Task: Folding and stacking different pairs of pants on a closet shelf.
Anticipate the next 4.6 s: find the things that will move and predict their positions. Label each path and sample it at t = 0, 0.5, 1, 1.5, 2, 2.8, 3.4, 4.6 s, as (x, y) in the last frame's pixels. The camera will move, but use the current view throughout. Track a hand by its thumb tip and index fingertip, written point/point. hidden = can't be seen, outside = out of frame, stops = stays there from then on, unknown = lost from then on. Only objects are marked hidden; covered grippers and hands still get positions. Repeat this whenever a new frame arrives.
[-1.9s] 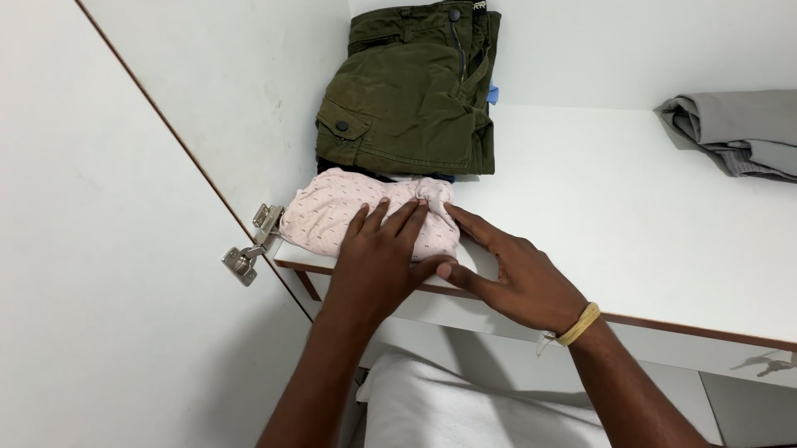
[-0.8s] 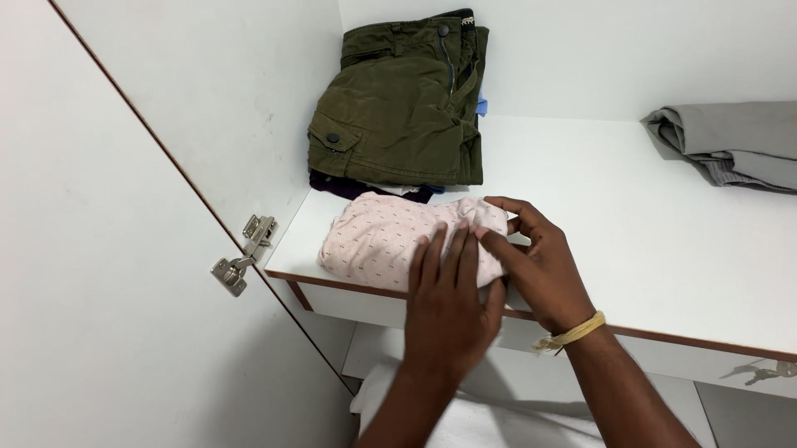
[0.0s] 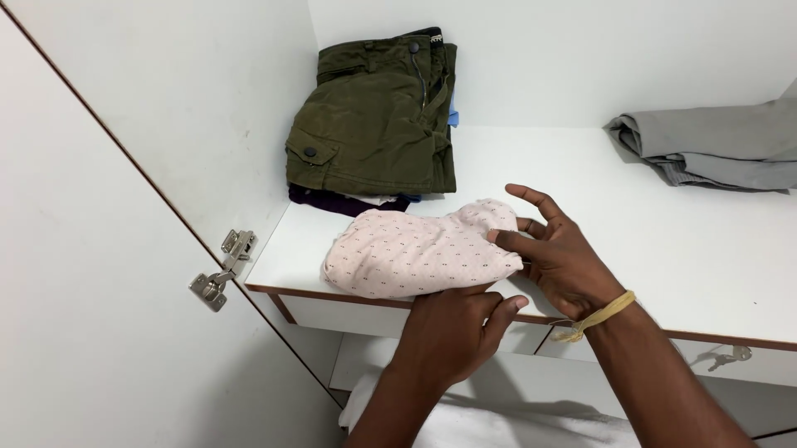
folded pink patterned pants: (421, 251) (434, 248) (435, 241) (462, 234) (543, 212) (579, 176) (578, 163) (560, 151)
left hand: (521, 304)/(490, 335) (478, 311)/(445, 293) (407, 281)/(386, 260) (321, 233)/(385, 212) (496, 213)/(450, 186) (529, 161)/(498, 139) (542, 145)/(512, 133) (582, 175)/(566, 138)
right hand: (499, 237)/(505, 196) (501, 250)/(473, 200) (509, 261)/(471, 210) (519, 237)/(493, 187) (571, 182)/(551, 150) (629, 154)/(626, 123) (611, 150)/(616, 135) (576, 157)/(575, 136)

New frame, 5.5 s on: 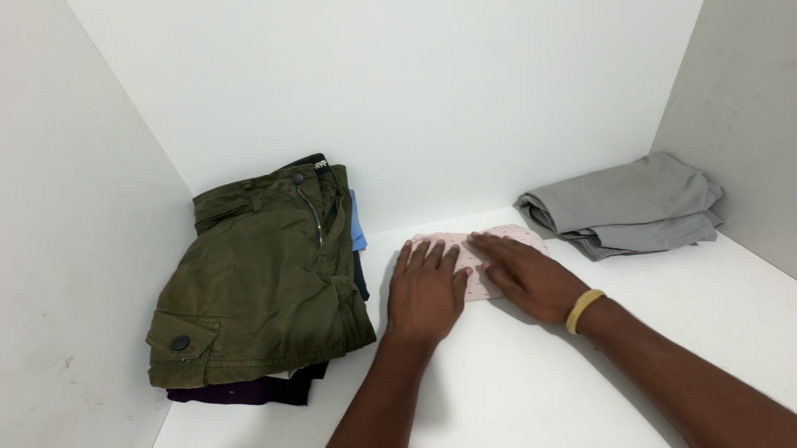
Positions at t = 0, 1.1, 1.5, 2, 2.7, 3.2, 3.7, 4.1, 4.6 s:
folded pink patterned pants: (476, 263) (471, 262) (470, 264) (472, 267) (469, 266) (471, 264) (470, 255) (471, 249) (468, 246)
left hand: (468, 269)/(454, 245) (494, 278)/(459, 246) (476, 271)/(444, 249) (474, 277)/(446, 236) (466, 269)/(436, 247) (477, 320)/(422, 244) (449, 296)/(414, 244) (412, 293)/(418, 243) (412, 285)/(406, 233)
right hand: (490, 265)/(475, 235) (485, 284)/(469, 247) (483, 277)/(471, 243) (485, 273)/(487, 233) (483, 269)/(484, 237) (496, 309)/(481, 238) (498, 282)/(494, 225) (530, 269)/(497, 236) (530, 243)/(515, 222)

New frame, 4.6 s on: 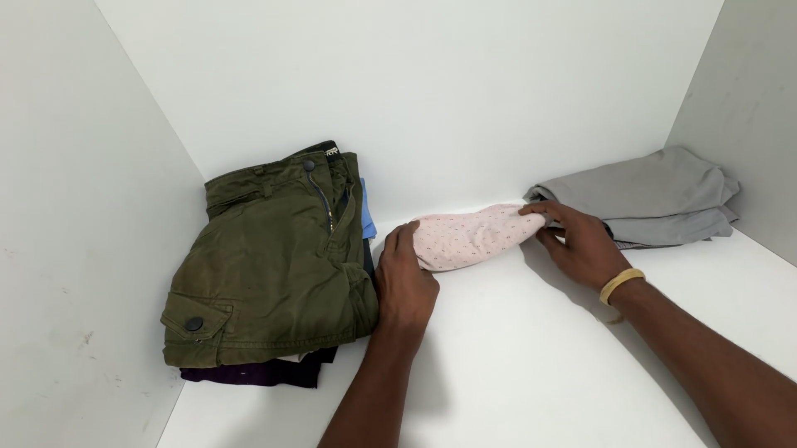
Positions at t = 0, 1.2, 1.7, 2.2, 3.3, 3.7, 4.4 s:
folded pink patterned pants: (476, 238) (501, 228) (487, 238) (477, 261) (470, 254) stops
left hand: (419, 276)/(414, 224) (454, 241)/(410, 201) (440, 220)/(418, 223) (424, 226)/(397, 227) (425, 255)/(410, 230) (466, 252)/(451, 220) (469, 259)/(438, 234)
right hand: (538, 236)/(523, 214) (570, 191)/(562, 179) (555, 194)/(555, 186) (520, 215)/(531, 196) (533, 238)/(518, 227) (507, 234)/(496, 221) (489, 259)/(496, 223)

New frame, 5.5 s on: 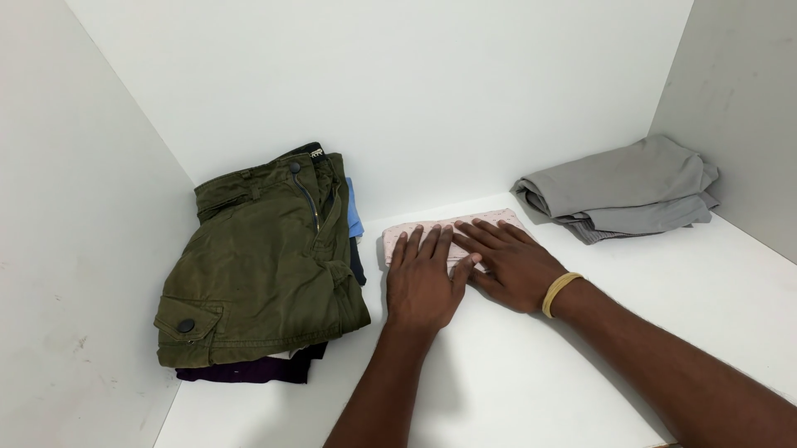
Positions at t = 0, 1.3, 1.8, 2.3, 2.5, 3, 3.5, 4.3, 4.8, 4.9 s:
left hand: (475, 257)/(445, 230) (485, 260)/(450, 232) (464, 245)/(433, 231) (456, 246)/(422, 228) (453, 246)/(417, 227) (444, 246)/(402, 224) (444, 252)/(375, 230) (450, 256)/(382, 217) (449, 263)/(377, 227) (450, 264)/(394, 226)
right hand: (466, 272)/(456, 233) (482, 262)/(468, 229) (484, 251)/(483, 219) (488, 242)/(492, 215) (490, 243)/(493, 214) (491, 242)/(496, 214) (494, 233)/(527, 224) (491, 242)/(516, 211) (500, 231)/(514, 186) (499, 230)/(509, 191)

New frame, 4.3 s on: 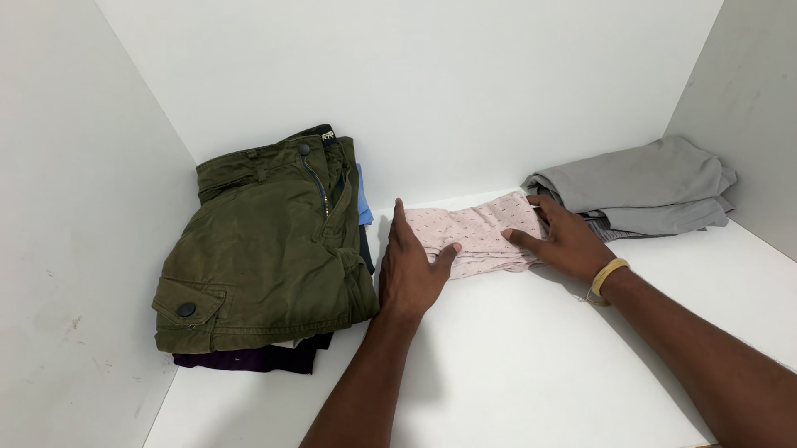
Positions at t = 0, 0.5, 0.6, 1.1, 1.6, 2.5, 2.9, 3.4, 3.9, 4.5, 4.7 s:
folded pink patterned pants: (471, 238) (475, 237) (473, 239) (473, 237) (475, 239) (488, 214) (543, 218) (625, 217) (664, 219) (745, 218) (753, 228)
left hand: (458, 249)/(391, 206) (457, 256)/(385, 216) (458, 256)/(402, 216) (450, 246)/(399, 201) (444, 234)/(402, 212) (465, 214)/(414, 190) (516, 225)/(460, 197) (587, 258)/(536, 167) (602, 272)/(584, 181) (679, 272)/(680, 195) (678, 284)/(679, 202)
right hand: (501, 236)/(527, 207) (511, 225)/(528, 180) (510, 224)/(521, 185) (509, 231)/(507, 220) (506, 238)/(507, 218) (528, 213)/(526, 194) (591, 215)/(592, 193) (656, 230)/(670, 194) (698, 239)/(717, 195) outside outside

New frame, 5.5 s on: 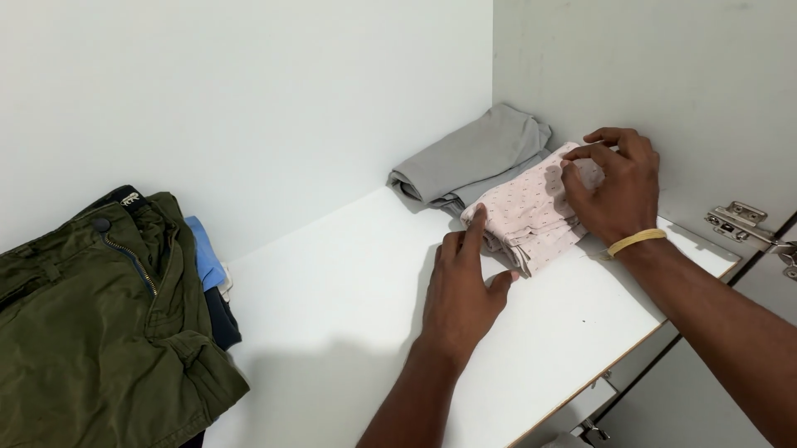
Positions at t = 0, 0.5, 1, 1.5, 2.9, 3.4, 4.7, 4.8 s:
left hand: (510, 282)/(475, 211) (532, 294)/(478, 212) (521, 282)/(479, 218) (563, 296)/(519, 226) (532, 278)/(465, 220) (535, 278)/(480, 216) (515, 262)/(490, 229) (513, 264)/(490, 229)
right hand: (573, 169)/(573, 162) (532, 203)/(542, 171) (536, 207)/(547, 171) (528, 221)/(509, 192) (506, 262)/(484, 215) (511, 227)/(489, 209) (518, 182)/(532, 183) (514, 189)/(527, 189)

